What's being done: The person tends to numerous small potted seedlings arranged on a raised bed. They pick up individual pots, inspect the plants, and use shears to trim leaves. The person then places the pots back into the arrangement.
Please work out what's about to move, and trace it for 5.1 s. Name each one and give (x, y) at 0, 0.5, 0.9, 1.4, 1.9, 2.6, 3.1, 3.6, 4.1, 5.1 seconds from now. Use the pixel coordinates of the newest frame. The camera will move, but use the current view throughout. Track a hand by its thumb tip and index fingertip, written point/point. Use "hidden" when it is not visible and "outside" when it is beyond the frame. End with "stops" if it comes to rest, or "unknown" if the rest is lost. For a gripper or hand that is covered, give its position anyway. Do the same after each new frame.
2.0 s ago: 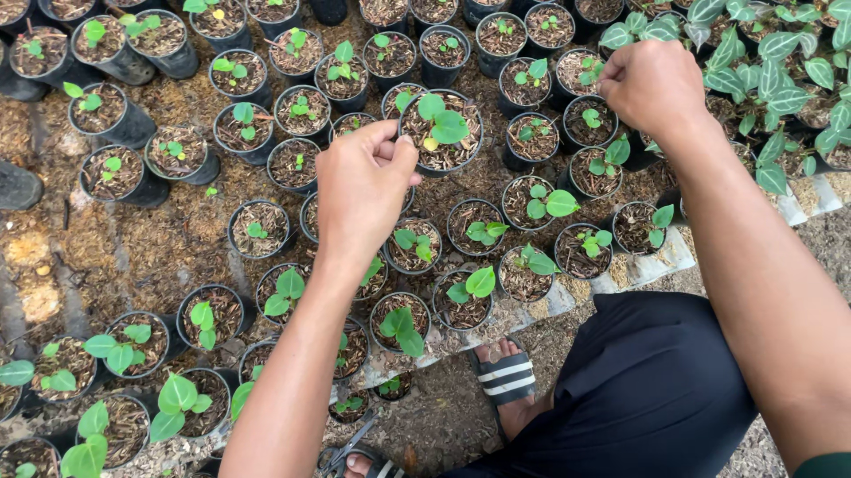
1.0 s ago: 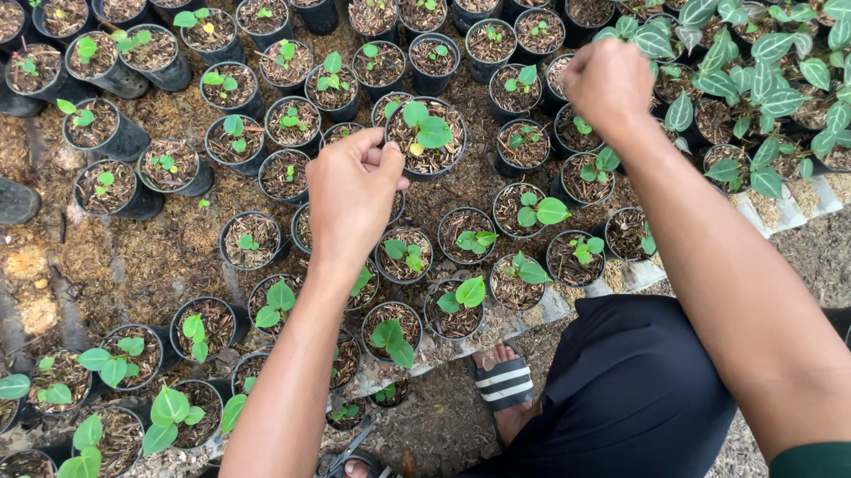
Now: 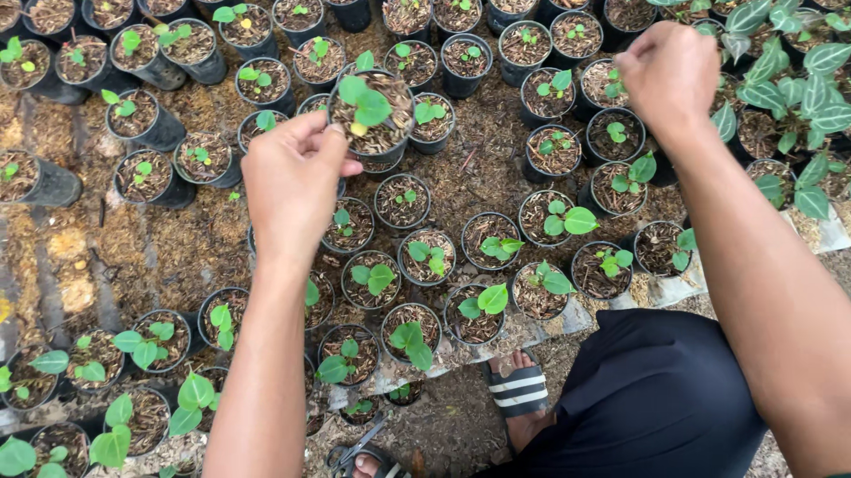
black pot with green and yellow-leaved seedling: (371, 113) (353, 127) (352, 141) (337, 153) (270, 197) outside outside outside outside outside
black pot with round-leaved seedling: (428, 118) (428, 118) (420, 125) (431, 129) (409, 113) outside outside outside outside outside
left hand: (336, 126)/(343, 115) (319, 142)/(322, 136) (317, 153)/(313, 142) (296, 173)/(303, 196) (211, 225)/(212, 241) outside outside outside outside outside
right hand: (627, 59)/(631, 54) (458, 115)/(461, 119) (448, 115)/(449, 127) (464, 114)/(463, 124) (463, 99)/(472, 111) (319, 474)/(318, 472) (316, 477)/outside (316, 454)/(319, 458) (310, 477)/(341, 476) outside

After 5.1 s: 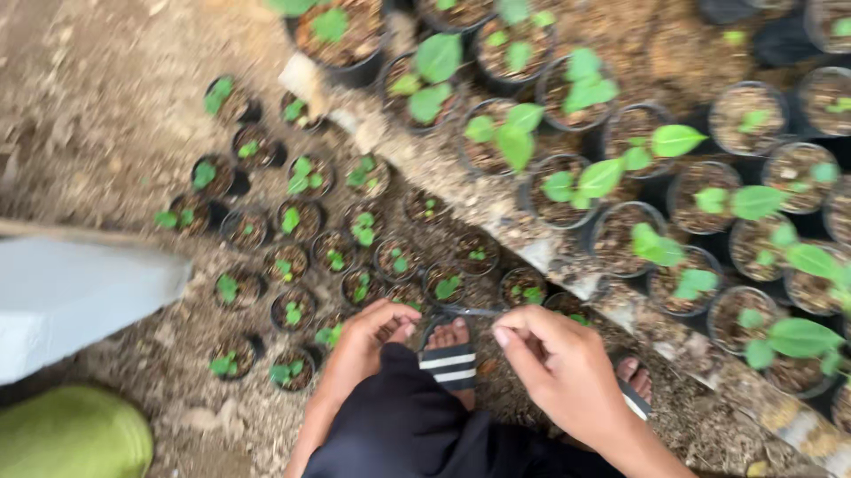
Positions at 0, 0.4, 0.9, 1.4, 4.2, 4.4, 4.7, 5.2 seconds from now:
black pot with dark green seedling: (846, 15) (846, 15) (846, 15) (846, 15) hidden (274, 372) (279, 430) (343, 401)
black pot with green seedling: outside outside outside outside hidden hidden (424, 311) (375, 368)
left hand: (410, 326)/(413, 317) (613, 256)/(632, 234) (845, 132)/(842, 127) outside unknown
right hand: (509, 342)/(510, 337) (665, 280)/(677, 283) outside outside unknown

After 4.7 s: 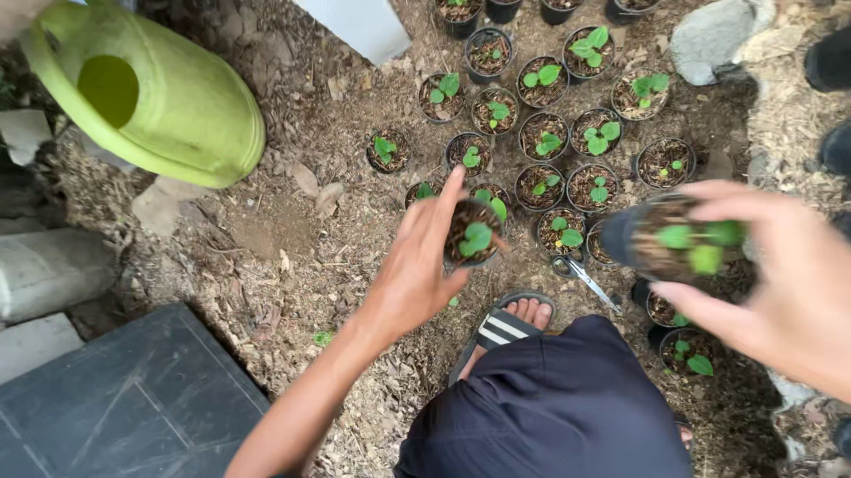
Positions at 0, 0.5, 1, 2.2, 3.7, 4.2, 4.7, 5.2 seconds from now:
black pot with dark green seedling: (469, 234) (456, 262) (457, 267) hidden hidden hidden hidden hidden
black pot with green seedling: (681, 242) (513, 257) (501, 256) hidden hidden hidden hidden hidden
left hand: (466, 273)/(457, 167) (458, 290)/(438, 230) (463, 291)/(448, 234) outside outside outside outside outside
right hand: (660, 292)/(696, 219) (514, 284)/(523, 250) (508, 281)/(502, 243) outside outside outside outside outside

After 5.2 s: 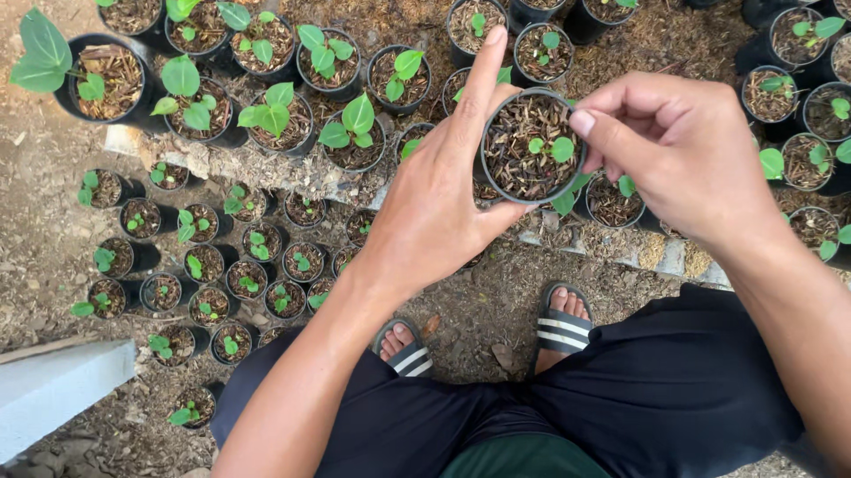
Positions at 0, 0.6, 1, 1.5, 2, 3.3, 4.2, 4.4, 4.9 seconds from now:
black pot with small three-leaved seedling: (533, 146) (512, 118) (525, 98) (521, 98) (521, 94) (462, 184) (455, 305) (463, 317) (483, 310)
black pot with small two-leaved seedling: (544, 53) (544, 53) (544, 53) (544, 53) (546, 44) (583, 180) (519, 307) (526, 304) (521, 292)
left hand: (531, 207)/(494, 25) (513, 178)/(501, 54) (523, 158)/(513, 31) (519, 156)/(513, 32) (523, 149)/(510, 27) (457, 238)/(456, 129) (438, 333)/(458, 275) (451, 345)/(459, 292) (479, 335)/(477, 287)
right hand: (580, 122)/(573, 125) (581, 65)/(573, 80) (579, 40)/(577, 47) (568, 50)/(563, 55) (576, 41)/(571, 50) (634, 159)/(624, 163) (546, 290)/(540, 289) (554, 292)/(546, 296) (548, 292)/(542, 282)

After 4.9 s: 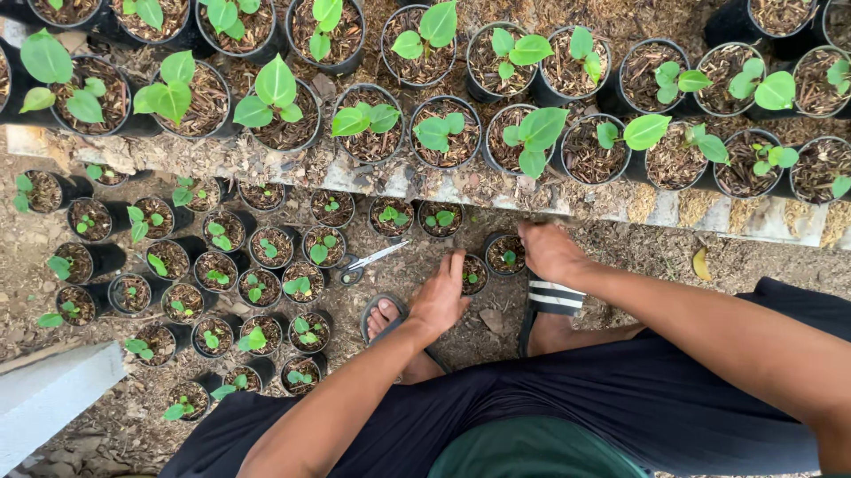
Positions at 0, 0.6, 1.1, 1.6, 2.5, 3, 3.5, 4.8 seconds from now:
left hand: (466, 301)/(459, 252) (462, 304)/(452, 239) (467, 274)/(471, 272) (465, 28)/(455, 3) outside outside outside (837, 373)/outside
right hand: (535, 250)/(528, 240) (529, 248)/(528, 245) (551, 254)/(551, 249) outside outside outside outside outside

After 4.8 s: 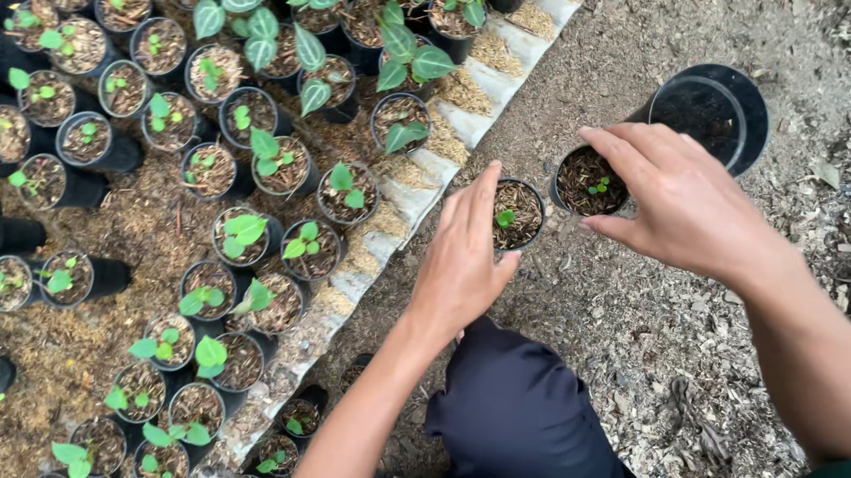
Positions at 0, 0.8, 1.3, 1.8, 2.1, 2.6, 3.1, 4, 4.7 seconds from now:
black pot with small seedling: (511, 214) (511, 189) (509, 189) hidden hidden hidden (481, 198) stops
black pot with tiny seedling: (592, 181) (564, 189) (563, 188) (560, 185) stops
black pot with small light green seedling: (11, 283) (11, 283) (11, 283) (11, 283) (11, 283) (11, 283) (11, 283) (11, 283) (31, 251)
black pot with leafy seedling: (66, 278) (66, 278) (66, 278) (66, 278) (66, 278) (66, 278) (66, 278) (57, 263) (78, 242)
left hand: (514, 257)/(489, 165) (513, 214)/(500, 160) (517, 218)/(495, 159) (443, 235)/(442, 229) (420, 237)/(417, 230) (259, 279)/(250, 263) (17, 393)/outside (30, 299)/outside (41, 257)/outside
right hand: (591, 228)/(591, 129) (555, 211)/(568, 153) (555, 208)/(571, 151) (491, 172)/(502, 174) (434, 182)/(448, 184) (342, 218)/(347, 216) (109, 266)/(108, 260) (83, 284)/(18, 238) (111, 274)/(43, 201)

